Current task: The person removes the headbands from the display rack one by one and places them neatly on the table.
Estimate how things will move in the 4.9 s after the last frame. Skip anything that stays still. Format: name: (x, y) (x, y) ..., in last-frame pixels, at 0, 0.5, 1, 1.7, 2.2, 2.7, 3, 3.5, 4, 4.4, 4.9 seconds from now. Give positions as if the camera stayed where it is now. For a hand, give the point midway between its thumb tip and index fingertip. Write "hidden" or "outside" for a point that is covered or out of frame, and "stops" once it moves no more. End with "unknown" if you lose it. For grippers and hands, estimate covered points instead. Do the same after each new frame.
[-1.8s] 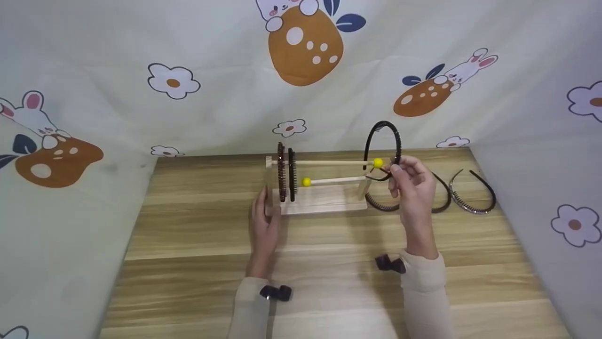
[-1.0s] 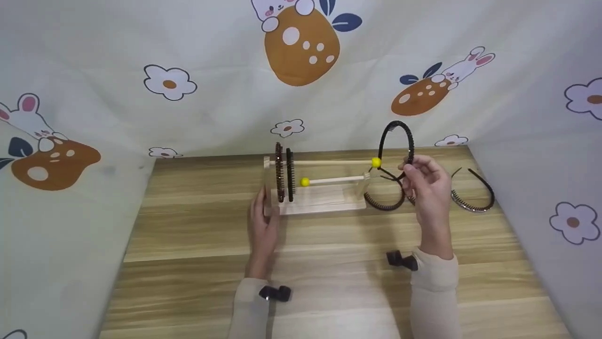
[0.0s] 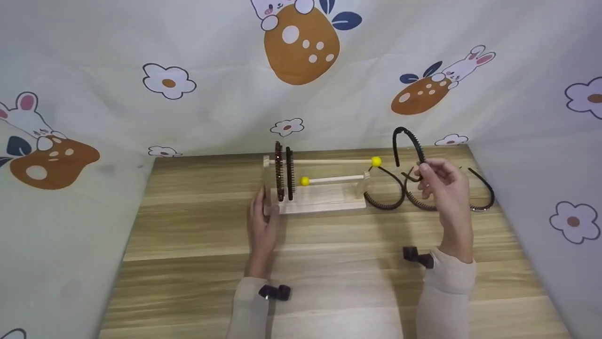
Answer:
black toothed headband: (409, 154) (413, 164) (413, 181) (411, 197) (403, 216) (392, 235) stops
right hand: (416, 169) (422, 184) (422, 206) (424, 221) (419, 240) (408, 256) (407, 260) (406, 261) (404, 263) (400, 257) (394, 238)

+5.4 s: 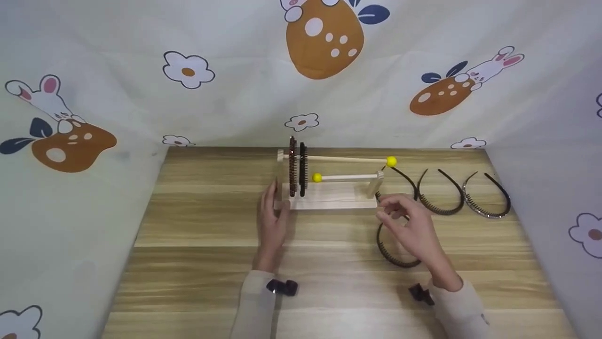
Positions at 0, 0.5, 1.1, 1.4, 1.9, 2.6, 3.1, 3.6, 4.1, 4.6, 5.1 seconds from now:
black beaded toothed headband: (303, 169) (303, 169) (303, 169) (303, 169) (303, 169) (304, 170) (306, 169) (310, 165) (318, 159) (326, 154) (346, 148)
right hand: (375, 213) (352, 200) (324, 193) (312, 188) (301, 182) (298, 187) (304, 184) (310, 181) (320, 177) (330, 175) (349, 168)

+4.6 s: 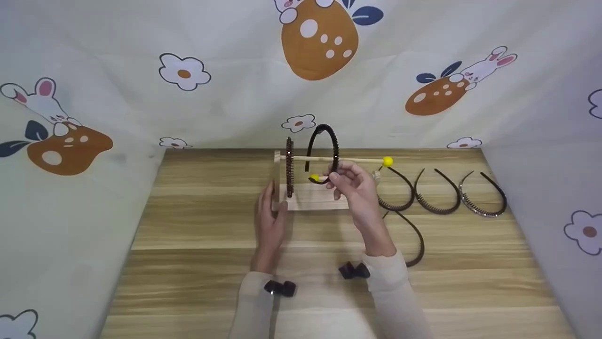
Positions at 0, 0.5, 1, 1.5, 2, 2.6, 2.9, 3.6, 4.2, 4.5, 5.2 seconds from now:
black beaded toothed headband: (323, 154) (343, 148) (355, 145) (359, 145) (374, 145) (386, 145) (395, 145) (398, 146) (408, 155) (416, 157) (432, 171)
right hand: (326, 175) (346, 169) (358, 166) (363, 166) (379, 166) (390, 166) (396, 165) (398, 165) (407, 168) (417, 169) (438, 189)

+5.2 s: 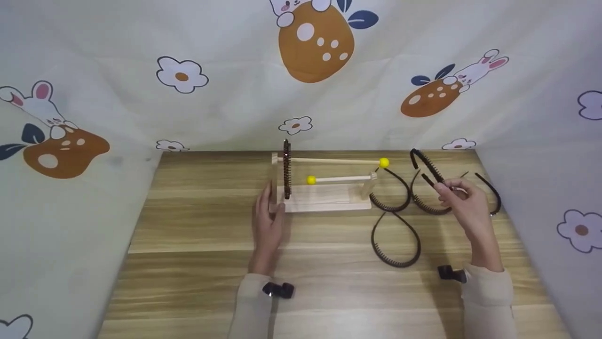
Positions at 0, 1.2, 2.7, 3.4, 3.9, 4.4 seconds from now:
black beaded toothed headband: (428, 171) (442, 215) (449, 246) stops
right hand: (434, 190) (451, 244) (461, 274) (458, 271) (453, 262) (434, 239)

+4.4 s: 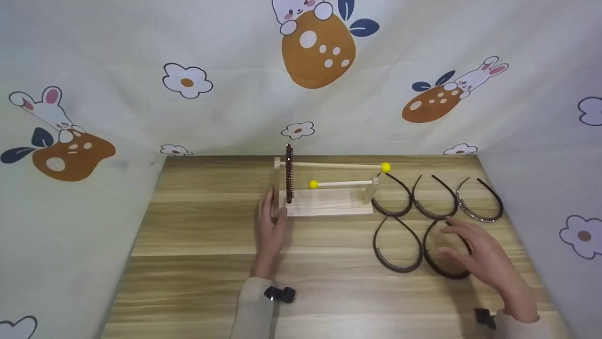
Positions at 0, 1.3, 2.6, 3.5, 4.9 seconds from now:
right hand: (436, 244) (389, 200) (345, 195) (313, 196) (285, 190)

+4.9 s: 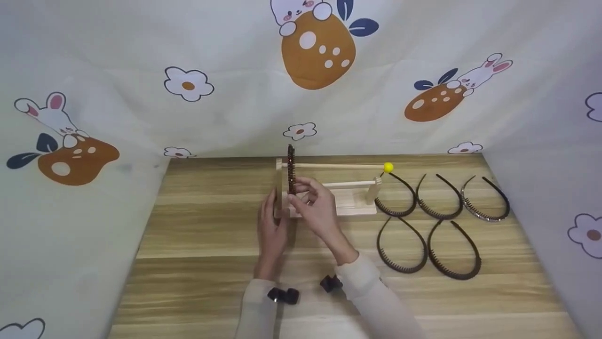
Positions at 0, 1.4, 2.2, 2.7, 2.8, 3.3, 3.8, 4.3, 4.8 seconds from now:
brown rhinestone headband: (292, 173) (303, 168) (310, 163) (318, 159) (320, 159) (327, 158) (336, 157) (343, 156) (349, 156)
right hand: (287, 191) (300, 187) (310, 182) (318, 181) (320, 180) (327, 180) (337, 180) (343, 179) (348, 179)

